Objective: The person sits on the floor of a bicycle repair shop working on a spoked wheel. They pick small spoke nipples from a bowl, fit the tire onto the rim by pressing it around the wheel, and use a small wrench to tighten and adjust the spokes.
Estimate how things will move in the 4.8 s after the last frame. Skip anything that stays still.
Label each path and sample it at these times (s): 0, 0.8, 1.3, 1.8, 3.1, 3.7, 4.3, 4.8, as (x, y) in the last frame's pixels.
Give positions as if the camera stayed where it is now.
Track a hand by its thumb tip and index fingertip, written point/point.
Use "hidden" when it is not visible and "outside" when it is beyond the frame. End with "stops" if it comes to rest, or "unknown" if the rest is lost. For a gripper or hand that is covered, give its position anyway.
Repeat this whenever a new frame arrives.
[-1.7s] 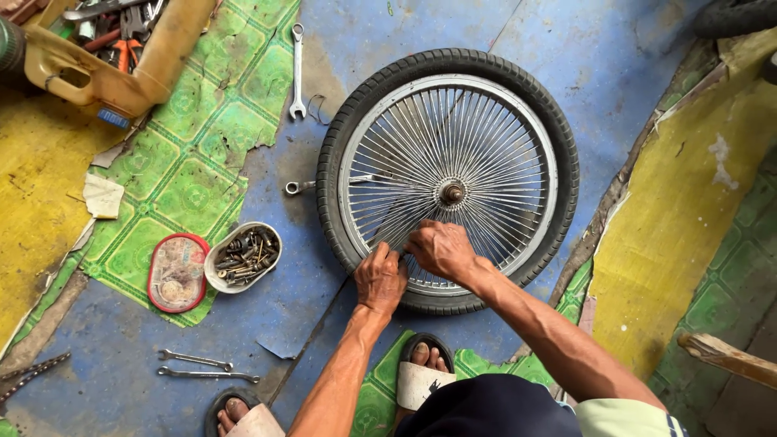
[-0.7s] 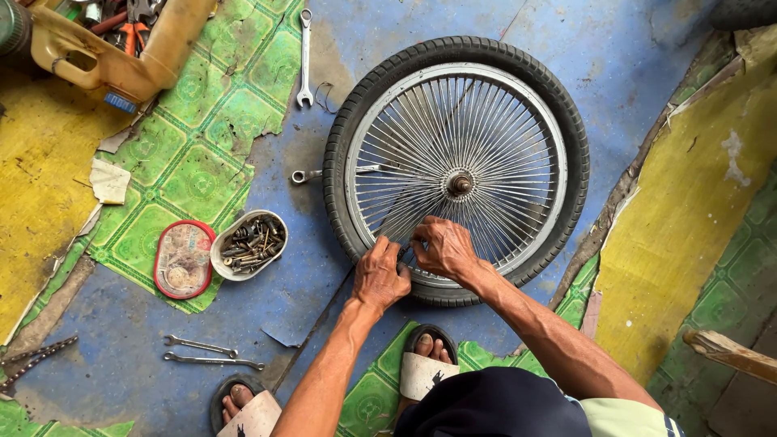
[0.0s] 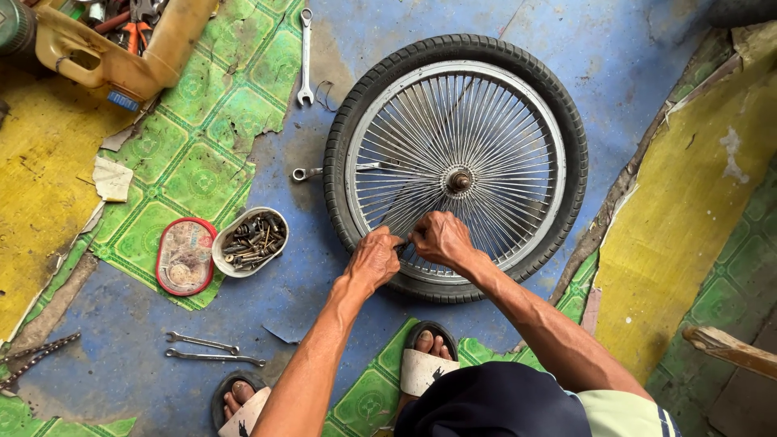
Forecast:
left hand: (389, 236)/(406, 238) (408, 247)/(405, 244) (411, 241)/(402, 245) (408, 244)/(403, 244) (400, 254)/(405, 248) (406, 246)/(402, 242) stops

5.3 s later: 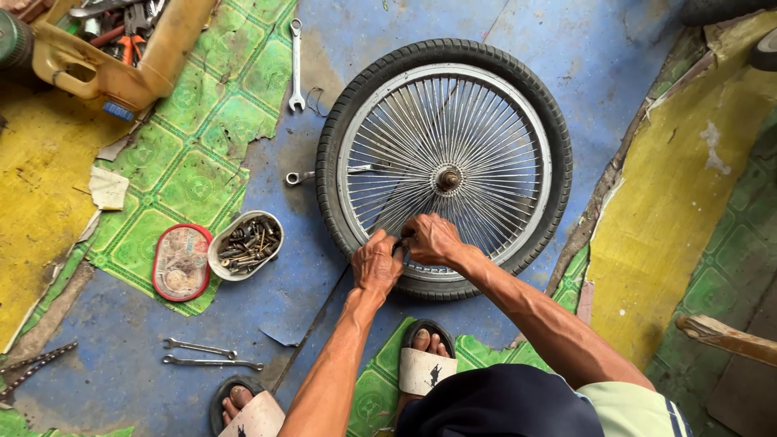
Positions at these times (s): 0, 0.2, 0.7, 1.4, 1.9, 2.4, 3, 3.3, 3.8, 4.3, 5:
right hand: (413, 242)/(406, 235) (412, 240)/(398, 230) (397, 233)/(409, 240) (410, 245)/(395, 231) (416, 241)/(406, 237) (403, 241)/(406, 238) (406, 241)/(404, 236) (411, 245)/(401, 235) (408, 240)/(405, 232) (405, 236)/(412, 237) (404, 246)/(406, 231)

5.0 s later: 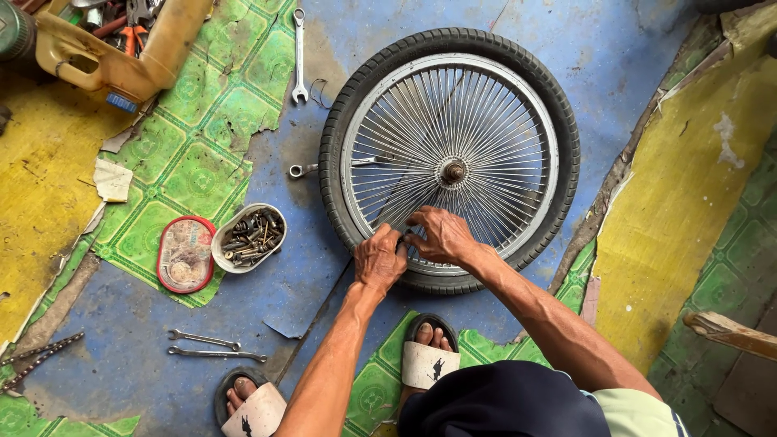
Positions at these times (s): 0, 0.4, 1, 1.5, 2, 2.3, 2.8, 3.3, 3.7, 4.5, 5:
right hand: (408, 239)/(410, 224) (408, 237)/(409, 228) (414, 235)/(406, 226) (411, 234)/(410, 227) (411, 238)/(401, 223) (410, 235)/(404, 226) (417, 236)/(404, 224) (408, 233)/(403, 223) (411, 231)/(408, 219) (413, 225)/(410, 212) (416, 222)/(416, 209)

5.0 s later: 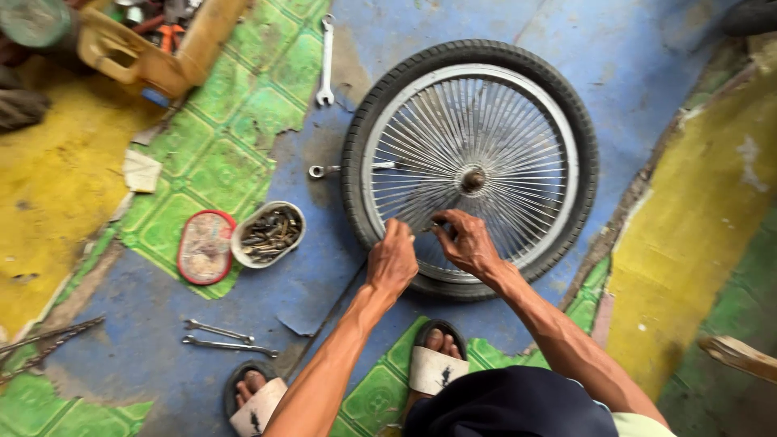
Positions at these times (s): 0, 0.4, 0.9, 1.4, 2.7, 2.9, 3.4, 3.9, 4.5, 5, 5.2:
spoked bicycle wheel with black tire: (471, 177) (471, 177) (471, 177) (470, 165) (500, 131) (479, 134) (478, 158) (436, 111) stops
left hand: (410, 239)/(406, 237) (323, 250)/(315, 255) (309, 270)/(302, 263) (417, 253)/(407, 243) (481, 200)/(457, 190) (435, 204)/(415, 183) (418, 246)/(390, 253) (251, 174)/(193, 129) (254, 201)/(225, 162) (244, 185)/(235, 166) (252, 188)/(239, 168)
right hand: (432, 227)/(433, 215) (358, 257)/(358, 247) (328, 289)/(321, 262) (441, 271)/(450, 248) (514, 221)/(517, 207) (465, 226)/(470, 218) (445, 247)/(448, 233) (336, 128)/(339, 121) outside outside (220, 39)/(220, 22)

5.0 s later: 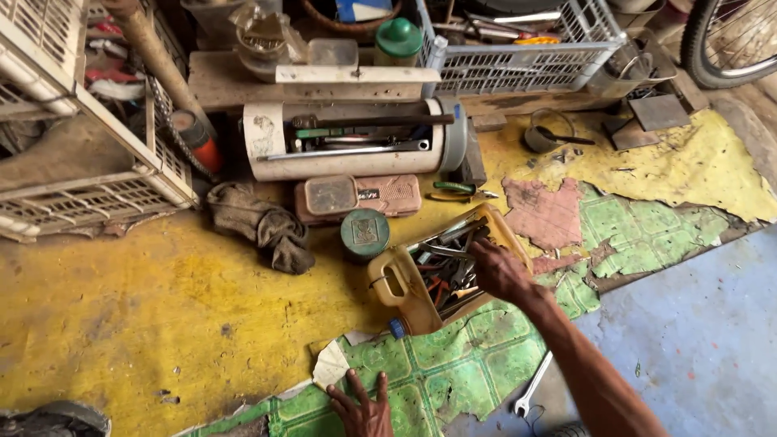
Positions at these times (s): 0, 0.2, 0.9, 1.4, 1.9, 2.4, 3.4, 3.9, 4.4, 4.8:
flat metal tire lever: hidden (456, 292) (460, 322) (474, 315) (466, 371) (457, 351) (466, 325) (483, 320) outside outside
yellow plastic jug toolbox: (447, 267) (447, 267) (447, 267) (447, 267) (457, 303) (455, 290) stops
left hand: (381, 396)/(384, 370) (385, 403)/(384, 373) outside/(381, 374) (381, 433)/(380, 369) outside/(380, 371) outside/(379, 371) (380, 436)/(380, 365) outside/(379, 362) (392, 434)/(380, 351) (434, 436)/(427, 377)
right hand: (475, 261)/(467, 253) (467, 303)/(473, 290) (471, 311)/(462, 308) (470, 305)/(466, 303) (474, 365)/(461, 339) (460, 345)/(449, 339) (454, 343)/(442, 325) (482, 325)/(476, 315) outside outside

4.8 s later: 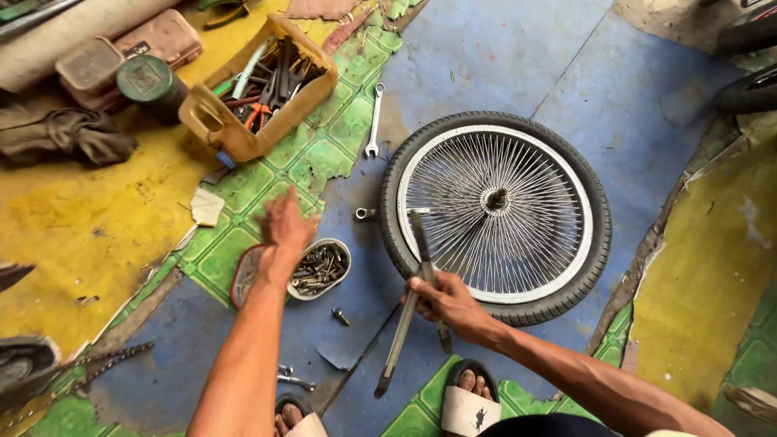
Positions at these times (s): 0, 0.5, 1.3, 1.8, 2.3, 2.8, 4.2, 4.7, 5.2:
flat metal tire lever: (429, 273) (404, 286) (532, 337) (519, 345) (508, 351) (503, 352) (474, 266) stops
flat metal tire lever: (399, 334) (422, 375) (477, 347) stops
left hand: (321, 216)/(292, 180) (382, 245)/(386, 238) (481, 304)/(473, 276) (466, 324)/(487, 298) (475, 328)/(476, 301) (461, 314)/(463, 312) (457, 338)/(458, 323) (432, 285)/(430, 262) (400, 286)/(416, 264)
right hand: (413, 279)/(408, 298) (392, 308)/(401, 321) (548, 358)/(547, 339) (534, 368)/(535, 353) (516, 367)/(519, 350) (511, 366)/(513, 352) (469, 246)/(476, 240) (434, 368)/(400, 344) (389, 356)/(372, 338)

